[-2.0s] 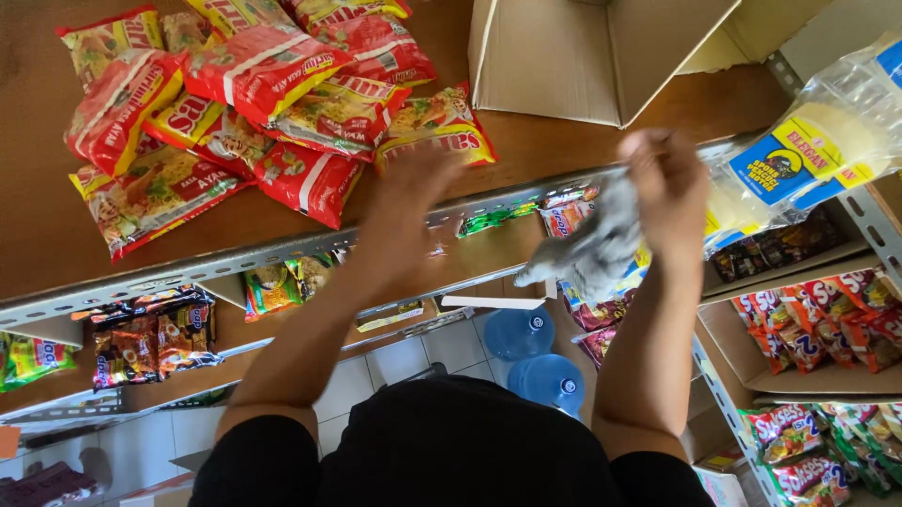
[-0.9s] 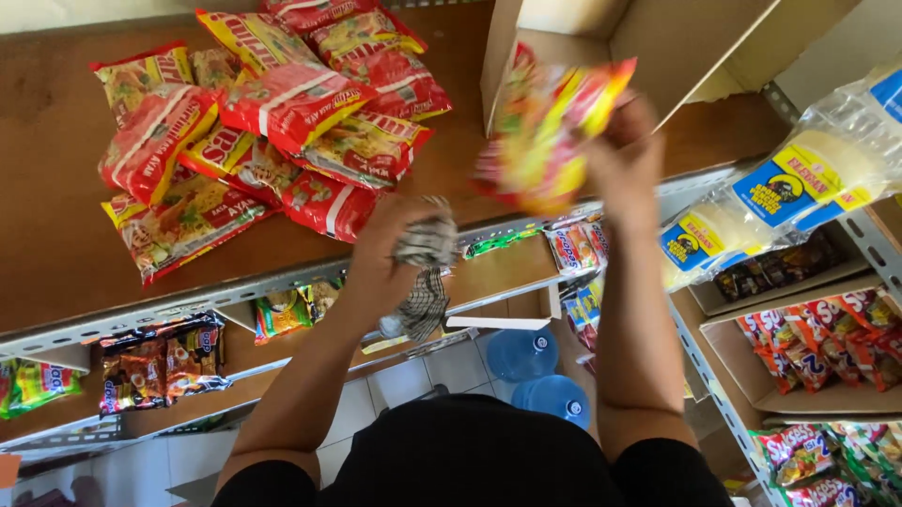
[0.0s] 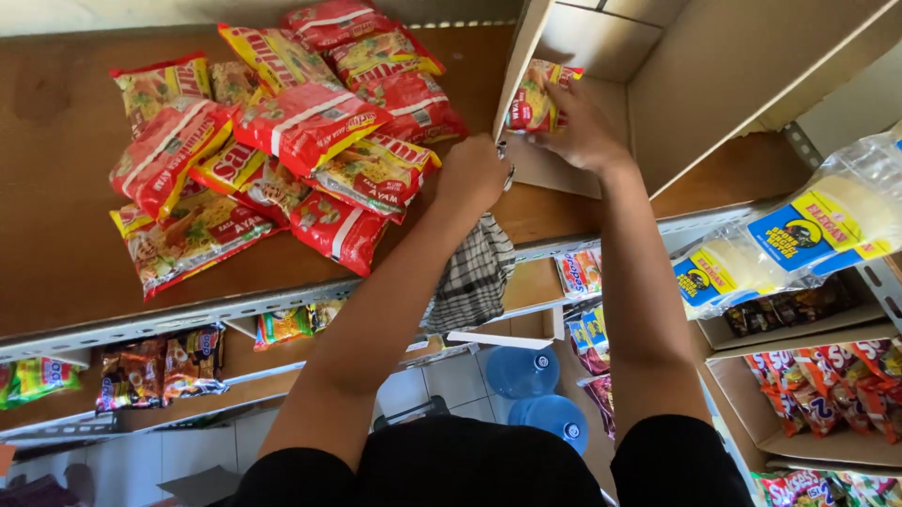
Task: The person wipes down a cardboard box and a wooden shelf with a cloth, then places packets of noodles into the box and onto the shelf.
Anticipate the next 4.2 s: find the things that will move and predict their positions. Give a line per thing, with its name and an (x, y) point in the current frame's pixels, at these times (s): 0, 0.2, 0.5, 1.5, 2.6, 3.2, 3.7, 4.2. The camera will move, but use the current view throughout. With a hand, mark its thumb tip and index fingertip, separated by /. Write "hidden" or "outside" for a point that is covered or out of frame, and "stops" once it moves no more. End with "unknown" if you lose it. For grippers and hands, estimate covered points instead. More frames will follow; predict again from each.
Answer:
checkered cloth: (472, 275) (464, 281) (472, 273) (470, 292) (480, 303) (481, 276) (490, 277) (475, 290)
red and yellow noodle packet: (544, 97) (541, 109) (558, 89) (558, 109) stops
red and yellow noodle packet: (310, 124) (310, 124) (310, 124) (298, 105) (624, 164) (613, 116) (599, 113) (599, 113)
red and yellow noodle packet: (375, 172) (375, 172) (375, 172) (375, 172) (375, 172) (375, 172) (375, 172) (364, 156)
left hand: (505, 161)/(488, 158) (498, 179)/(476, 174) (504, 180)/(486, 169) (505, 183)/(495, 154) (533, 210)/(520, 178) (503, 177)/(497, 148) stops
right hand: (528, 141)/(546, 77) (535, 154)/(544, 94) (551, 130)/(550, 84) (326, 135)/(312, 79) (616, 189)/(665, 148) (617, 112)/(642, 83) (598, 103)/(598, 104) (379, 218)/(367, 140)

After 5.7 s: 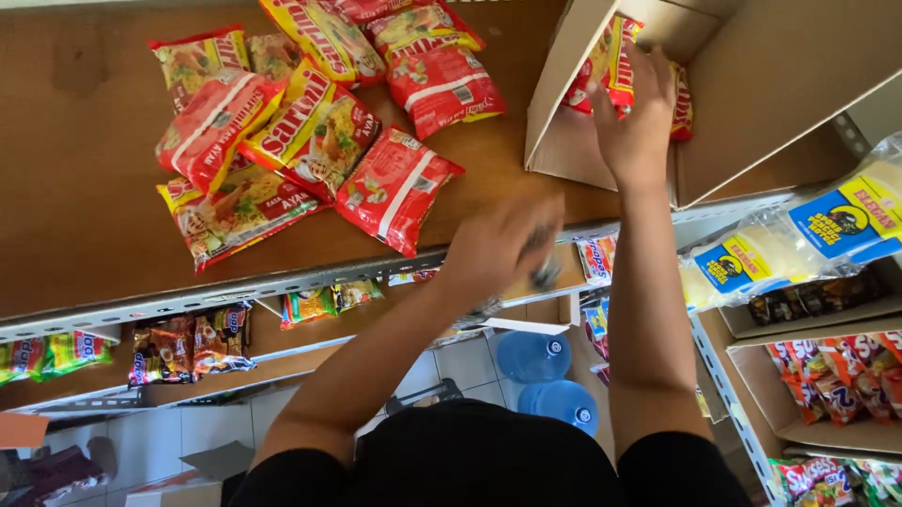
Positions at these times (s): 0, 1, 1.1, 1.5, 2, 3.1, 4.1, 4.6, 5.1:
checkered cloth: (533, 268) (264, 279) (280, 285) (296, 300) (350, 319) (508, 280) (502, 292) (480, 297) (503, 283)
red and yellow noodle packet: (609, 63) (569, 60) stops
red and yellow noodle packet: (397, 189) (404, 181) (420, 179) (434, 180) (516, 183) (674, 52) (651, 72) stops
red and yellow noodle packet: (314, 130) (350, 119) (369, 134) (372, 137) (372, 137) (372, 137) (372, 137) (382, 109) (636, 24)
red and yellow noodle packet: (240, 208) (314, 197) (337, 204) (342, 194) stops
red and yellow noodle packet: (217, 128) (261, 106) (279, 110) (287, 99) stops
left hand: (557, 242)/(556, 207) (271, 160)/(232, 116) (303, 166)/(263, 118) (329, 226)/(288, 185) (383, 241)/(367, 206) (574, 214)/(555, 169) (569, 214)/(540, 172) stops
right hand: (589, 91)/(620, 46) (400, 241)/(411, 148) (413, 237)/(421, 148) (428, 222)/(420, 169) (542, 200)/(542, 178) (727, 27)/(729, 17) (432, 155)/(456, 114) (384, 169)/(381, 104) (616, 58)/outside

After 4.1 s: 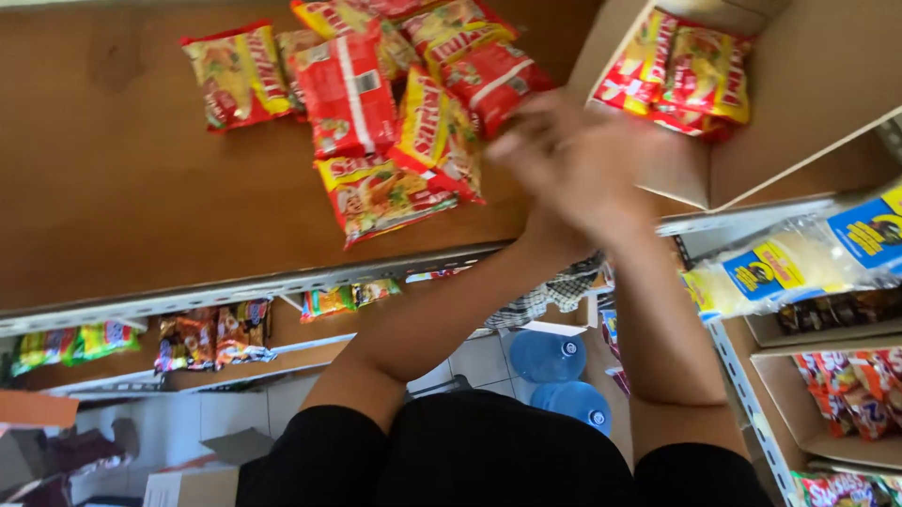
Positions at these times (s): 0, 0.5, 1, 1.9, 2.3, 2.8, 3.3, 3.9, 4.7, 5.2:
checkered cloth: (550, 293) (525, 298) (554, 283) (559, 283) (553, 281) (570, 265) (559, 284) (578, 284) (575, 287) (556, 302)
red and yellow noodle packet: (437, 134) (452, 106) (715, 25) (690, 36) stops
red and yellow noodle packet: (498, 85) (498, 85) (498, 85) (487, 81) (486, 103) (718, 150) (646, 228) (739, 39) (770, 53) (770, 53)
red and yellow noodle packet: (385, 194) (385, 194) (385, 194) (385, 194) (385, 194) (385, 194) (385, 194) (385, 194) (385, 194) (436, 199)
left hand: (625, 217)/(596, 174) (616, 216)/(591, 168) (628, 214)/(600, 170) (617, 210)/(609, 187) (620, 207)/(614, 182) (605, 162)/(608, 155) (616, 178)/(622, 190) (644, 211)/(615, 172) (647, 215)/(626, 187) (647, 223)/(633, 171)
right hand: (503, 152)/(526, 112) (453, 165)/(455, 101) (689, 59)/outside (471, 127)/(485, 46) (488, 131)/(484, 70) (796, 163)/(769, 135) (656, 295)/(708, 210) (754, 86)/(785, 59) (638, 147)/(662, 84) (471, 237)/(447, 152)

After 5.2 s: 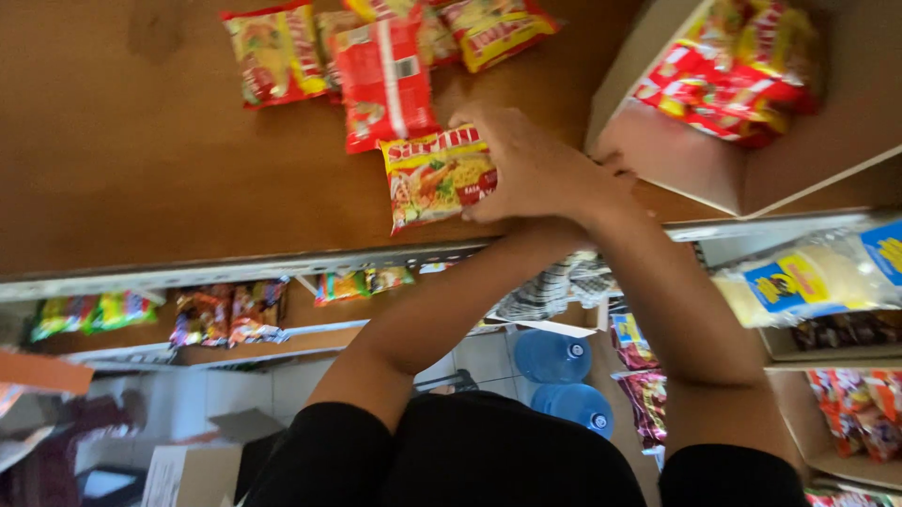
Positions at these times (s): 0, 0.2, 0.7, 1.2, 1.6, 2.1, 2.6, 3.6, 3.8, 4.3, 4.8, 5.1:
checkered cloth: (552, 290) (547, 289) (563, 278) (570, 268) (566, 270) (563, 270) (528, 291) (571, 281) (565, 272) (568, 256) (562, 265) (561, 268)
red and yellow noodle packet: (440, 176) (513, 188) (672, 219) (753, 118) outside (722, 13) (722, 13) (722, 13) (722, 13) (722, 13) (722, 13) hidden
red and yellow noodle packet: (385, 82) (385, 82) (385, 82) (385, 82) (385, 82) (385, 82) (365, 69) (688, 205) (689, 205) (828, 42) (818, 18) (811, 12)
left hand: (650, 216)/(640, 162) (671, 223)/(662, 150) (646, 236)/(687, 175) (649, 205)/(638, 135) (643, 206)/(620, 168) (643, 204)/(619, 171) (639, 205)/(615, 176) (635, 168)/(644, 182) (644, 151)/(637, 177) (655, 160)/(645, 140) (627, 189)/(618, 158) (626, 191)/(616, 162)
right hand: (472, 217)/(454, 128) (544, 254)/(537, 147) (667, 264)/(719, 207) (782, 169)/(817, 137) outside (712, 31)/outside (356, 149)/(314, 69) (753, 222)/(758, 182) (679, 303)/(858, 246) (818, 112)/(865, 36) (809, 64)/(803, 11) (787, 51)/(792, 9)

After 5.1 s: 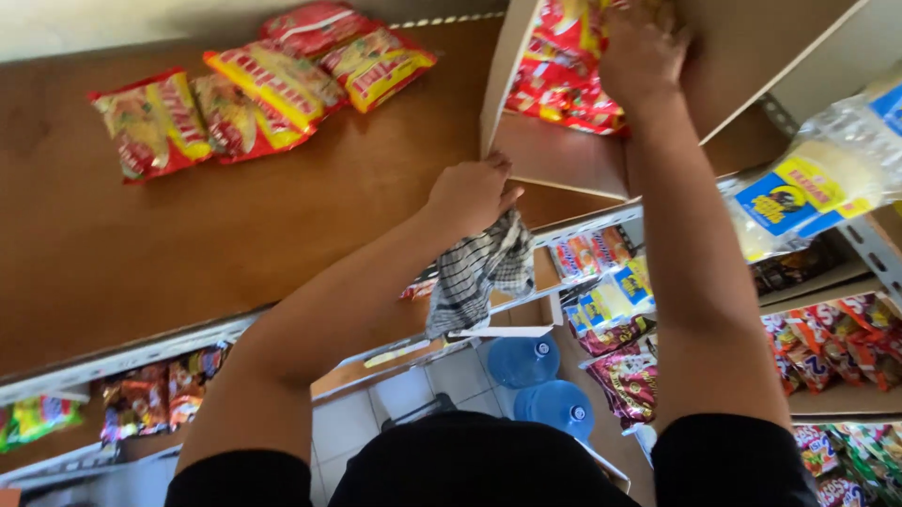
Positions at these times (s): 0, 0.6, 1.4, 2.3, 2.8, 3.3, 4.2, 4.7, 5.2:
checkered cloth: (479, 270) (360, 277) (352, 276) (314, 285) (407, 291) (425, 292) (437, 294) (430, 273) (448, 263)
red and yellow noodle packet: (378, 68) (349, 63) (380, 116) (395, 208) (612, 17) (552, 1) outside stops
red and yellow noodle packet: (276, 82) (276, 82) (276, 82) (276, 82) (276, 82) (276, 82) (257, 78) (434, 101) (567, 196)
left hand: (516, 191)/(504, 167) (363, 185)/(349, 186) (358, 179)/(337, 156) (340, 211)/(369, 171) (490, 213)/(485, 177) (490, 212)/(479, 180) (489, 187)/(479, 167) (474, 173)/(477, 136) (515, 206)/(532, 188)
right hand: (616, 50)/(612, 17) (341, 84)/(330, 50) (346, 104)/(365, 38) (410, 250)/(406, 183) (610, 47)/(647, 3) (559, 20)/(574, 20) (269, 131)/(269, 50) (496, 148)/(479, 118) (603, 242)/(611, 185)

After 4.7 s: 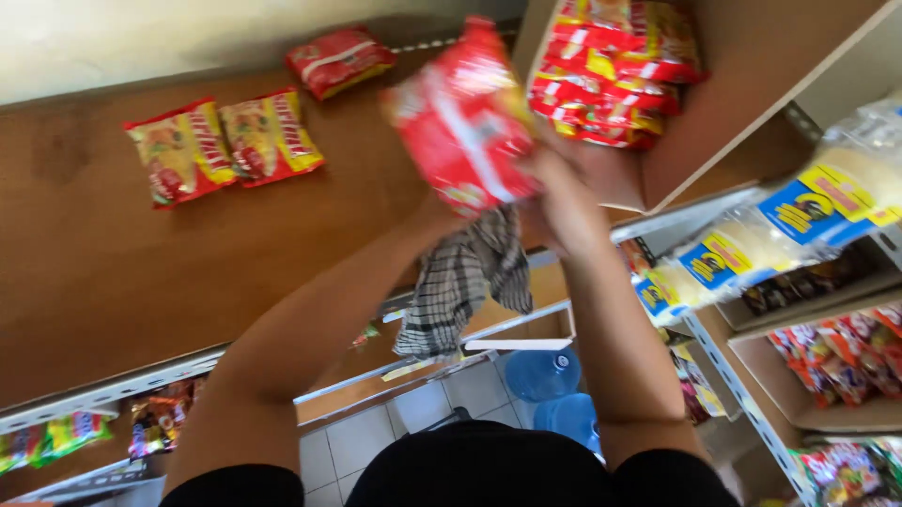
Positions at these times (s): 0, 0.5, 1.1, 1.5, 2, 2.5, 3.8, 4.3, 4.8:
checkered cloth: (462, 282) (481, 271) (501, 274) (500, 270) (504, 283) (487, 306) (476, 297) (503, 285) (503, 284)
red and yellow noodle packet: (462, 120) (595, 201) (628, 73) outside (665, 14) (665, 14) (665, 14) hidden hidden
red and yellow noodle packet: (340, 62) (340, 62) (340, 62) (340, 62) (340, 62) (338, 62) (584, 228) (582, 110) (581, 1)
left hand: (501, 185)/(501, 150) (544, 213)/(558, 196) (533, 206)/(517, 168) (535, 202)/(515, 177) (543, 213)/(522, 192) (535, 210)/(538, 182) (534, 208)/(551, 223) (545, 220)/(533, 189) (547, 209)/(541, 190)
right hand: (524, 160)/(506, 132) (634, 242)/(637, 188) unknown

